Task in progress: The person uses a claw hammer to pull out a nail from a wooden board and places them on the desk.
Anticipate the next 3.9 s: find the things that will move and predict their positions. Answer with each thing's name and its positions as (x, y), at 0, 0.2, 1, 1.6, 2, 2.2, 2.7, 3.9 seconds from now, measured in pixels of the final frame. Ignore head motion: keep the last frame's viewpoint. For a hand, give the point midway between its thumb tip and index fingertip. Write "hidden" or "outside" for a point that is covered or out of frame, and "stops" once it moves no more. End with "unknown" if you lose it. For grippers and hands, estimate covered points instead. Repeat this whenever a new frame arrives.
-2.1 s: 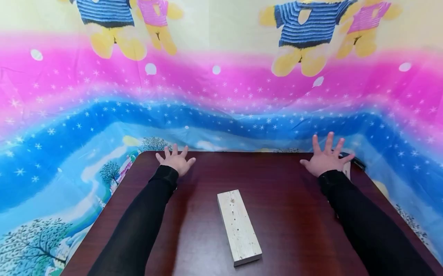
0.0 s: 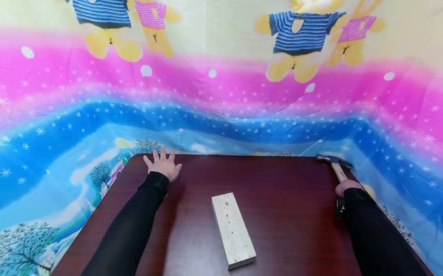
claw hammer with wooden handle: (341, 176) (343, 176) (332, 140) (287, 128) (270, 139) (264, 144) (253, 157) (250, 141)
left hand: (177, 158) (176, 157) (173, 160) (174, 158) (185, 155) (185, 150) (202, 146) (198, 146)
right hand: (339, 176) (341, 185) (339, 159) (304, 141) (287, 145) (281, 149) (268, 159) (282, 148)

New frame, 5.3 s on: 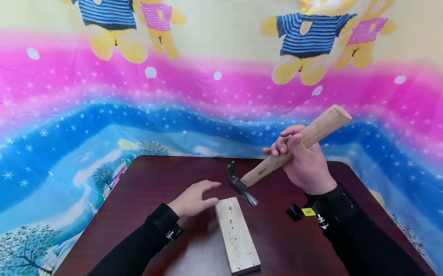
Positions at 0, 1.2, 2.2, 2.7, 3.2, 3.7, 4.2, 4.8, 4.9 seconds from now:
claw hammer with wooden handle: (280, 159) (246, 197) (233, 188) (235, 191) (232, 188) (232, 185) (232, 187) (236, 192) (239, 195)
left hand: (220, 193) (228, 217) stops
right hand: (288, 138) (228, 163) (216, 154) (217, 158) (212, 137) (219, 129) (219, 131) (227, 136) (231, 138)

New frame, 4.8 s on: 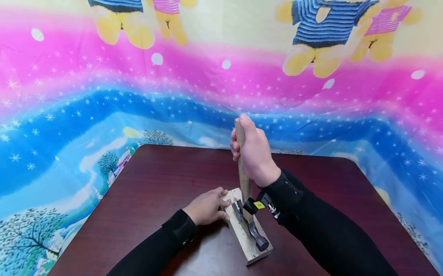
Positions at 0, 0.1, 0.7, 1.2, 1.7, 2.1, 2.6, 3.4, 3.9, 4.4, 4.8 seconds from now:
claw hammer with wooden handle: (245, 186) (248, 188) (267, 199) (267, 203) (296, 212) (319, 205) (326, 206) (333, 210) (327, 214) (328, 210) (326, 208)
thin metal nail: hidden hidden hidden hidden hidden (234, 237) (260, 231) (245, 209) (248, 210) (206, 190) (180, 200)
pale wooden board: (243, 228) (243, 229) (245, 232) (241, 236) (244, 239) (246, 240) (274, 254) stops
left hand: (231, 210) (231, 210) (231, 210) (230, 212) (230, 213) (231, 211) (246, 200) (249, 209) (248, 209) (209, 196) (181, 201)
right hand: (237, 129) (241, 130) (279, 152) (286, 165) (348, 183) (412, 179) (420, 179) (431, 184) (409, 189) (399, 182) (394, 180)

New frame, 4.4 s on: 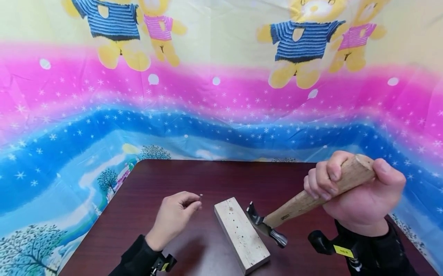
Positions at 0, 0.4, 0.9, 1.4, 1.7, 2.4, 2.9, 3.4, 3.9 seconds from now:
claw hammer with wooden handle: (302, 203) (300, 202) (303, 202) (306, 203) (305, 203) (307, 204) (301, 204) (284, 201) (283, 200)
thin metal nail: (199, 196) (175, 208) (142, 243) hidden hidden hidden hidden (134, 255) (134, 255)
left hand: (202, 203) (176, 209) (144, 244) (138, 248) (136, 246) (136, 245) (186, 200) (253, 206) (265, 202)
right hand: (356, 173) (353, 172) (354, 171) (355, 172) (354, 173) (357, 173) (350, 171) (327, 169) (321, 169)

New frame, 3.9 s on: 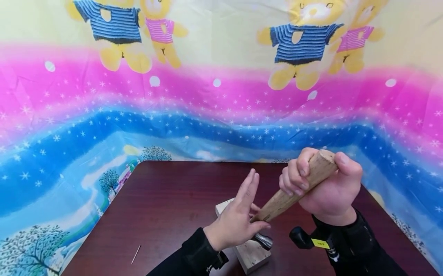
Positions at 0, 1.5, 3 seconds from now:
claw hammer with wooden handle: (284, 199) (199, 208) hidden
left hand: (266, 202) (200, 206) unknown
right hand: (320, 168) (294, 132) unknown

